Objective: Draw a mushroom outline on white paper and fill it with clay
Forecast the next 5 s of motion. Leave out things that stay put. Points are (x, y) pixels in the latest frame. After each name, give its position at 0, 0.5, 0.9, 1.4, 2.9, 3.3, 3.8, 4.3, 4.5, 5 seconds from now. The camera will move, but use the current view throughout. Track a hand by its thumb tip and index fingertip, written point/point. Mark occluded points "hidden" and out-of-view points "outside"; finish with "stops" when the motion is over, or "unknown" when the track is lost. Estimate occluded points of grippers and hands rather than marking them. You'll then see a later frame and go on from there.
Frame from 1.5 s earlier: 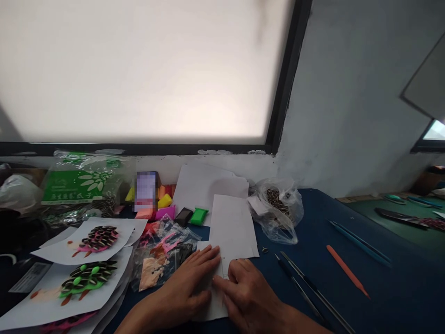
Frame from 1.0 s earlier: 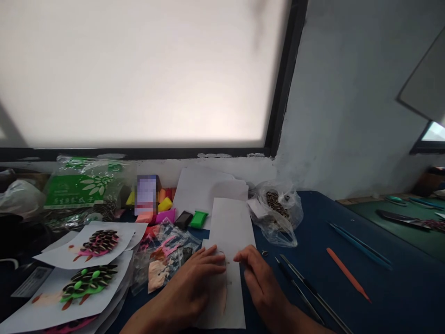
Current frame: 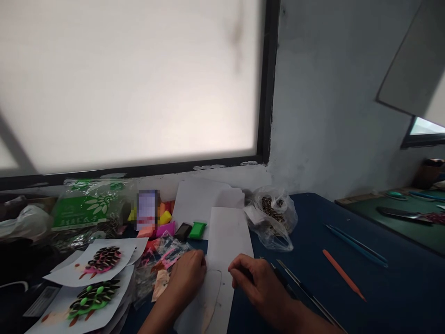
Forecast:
white paper with drawn outline: (209, 299) (209, 298) (209, 298) (214, 298) (225, 296) stops
flattened peach clay piece: (207, 315) (207, 315) (201, 316) (204, 310) (214, 307) (212, 306) stops
left hand: (207, 265)/(204, 259) (210, 260)/(207, 252) (213, 259)/(211, 257) (221, 247)/(228, 245) outside/(227, 274) outside/(223, 268) outside/(224, 269) outside/(224, 269) stops
right hand: (229, 268)/(232, 286) (240, 262)/(235, 271) (246, 257)/(239, 266) (235, 285)/(237, 294) (234, 299)/(221, 297) (232, 311)/(219, 308) (232, 312)/(222, 309) (230, 309)/(221, 305) (227, 311)/(221, 307) (230, 314)/(216, 313)

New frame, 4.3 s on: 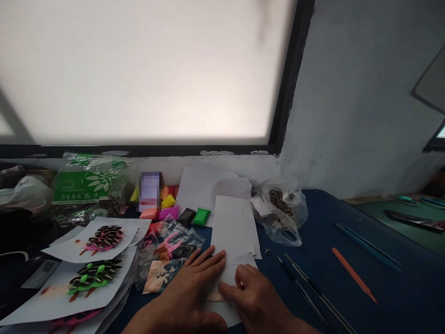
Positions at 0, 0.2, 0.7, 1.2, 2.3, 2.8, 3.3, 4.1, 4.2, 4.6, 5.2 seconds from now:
right hand: (234, 298)/(225, 294) (231, 300)/(224, 296) (234, 304)/(220, 302) (232, 306)/(218, 303) (218, 309)/(212, 310) (221, 312)/(214, 308) (231, 316)/(217, 303) (241, 304)/(224, 293) stops

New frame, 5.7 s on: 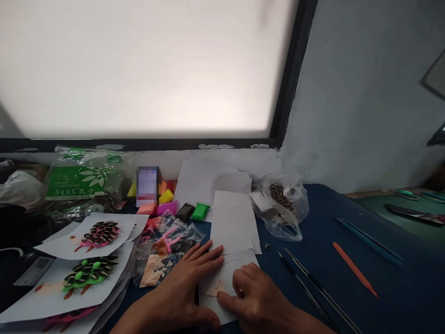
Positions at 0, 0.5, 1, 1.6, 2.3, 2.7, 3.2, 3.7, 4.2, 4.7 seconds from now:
right hand: (234, 301)/(222, 298) (240, 304)/(220, 301) (236, 300)/(221, 291) (240, 294)/(224, 283) (233, 300)/(216, 293) (229, 306)/(217, 293) (253, 284)/(243, 284) (243, 268)/(232, 269) (236, 272)/(231, 276) (225, 273)/(223, 278)

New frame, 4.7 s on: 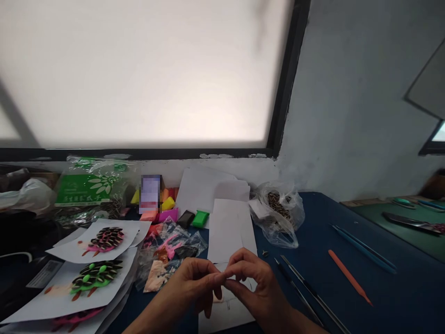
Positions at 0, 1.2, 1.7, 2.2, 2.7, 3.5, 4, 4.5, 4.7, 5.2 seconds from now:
left hand: (231, 271)/(221, 294) (214, 268)/(212, 273) (210, 272)/(215, 274) (211, 272)/(218, 276) (212, 272)/(218, 276) (214, 274)/(221, 281) stops
right hand: (222, 278)/(220, 282) (229, 287)/(224, 293) (225, 282)/(221, 293) (226, 281)/(223, 292) (234, 295)/(218, 286) (235, 292)/(220, 290) (233, 295)/(223, 296) (232, 295)/(222, 297) (240, 291)/(220, 288) (233, 296)/(224, 296)

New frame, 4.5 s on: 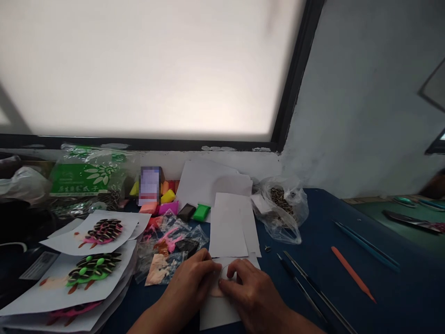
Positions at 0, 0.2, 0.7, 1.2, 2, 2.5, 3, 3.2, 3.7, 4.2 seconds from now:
right hand: (234, 290)/(223, 291) (242, 286)/(222, 282) (235, 291)/(225, 290) (234, 291)/(224, 291) (241, 289)/(223, 285) (246, 291)/(221, 283) (247, 288)/(225, 279) (240, 295)/(225, 283) (239, 295)/(223, 285) (240, 297)/(221, 288)

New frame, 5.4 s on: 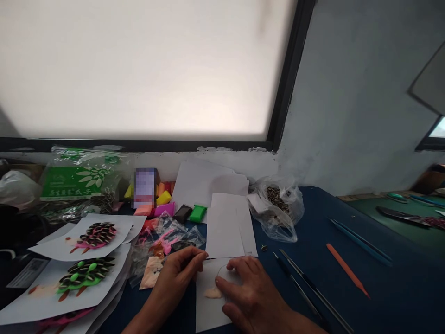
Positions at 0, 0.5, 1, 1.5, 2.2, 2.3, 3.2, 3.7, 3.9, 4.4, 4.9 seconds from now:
left hand: (208, 252)/(206, 265) (208, 248)/(201, 262) (204, 245)/(203, 263) (208, 249)/(205, 270) (208, 249)/(205, 270) (210, 250)/(205, 269) (209, 249)/(205, 270) (209, 249)/(206, 254) (210, 247)/(205, 262) (200, 233)/(198, 259) (190, 252)/(189, 245)
right hand: (224, 304)/(215, 284) (219, 307)/(213, 280) (230, 295)/(218, 287) (225, 303)/(214, 291) (226, 304)/(218, 295) (231, 297)/(219, 284) (223, 303)/(214, 278) (234, 273)/(223, 248) (227, 272)/(220, 258) (193, 249)/(196, 261) (201, 256)/(203, 263)

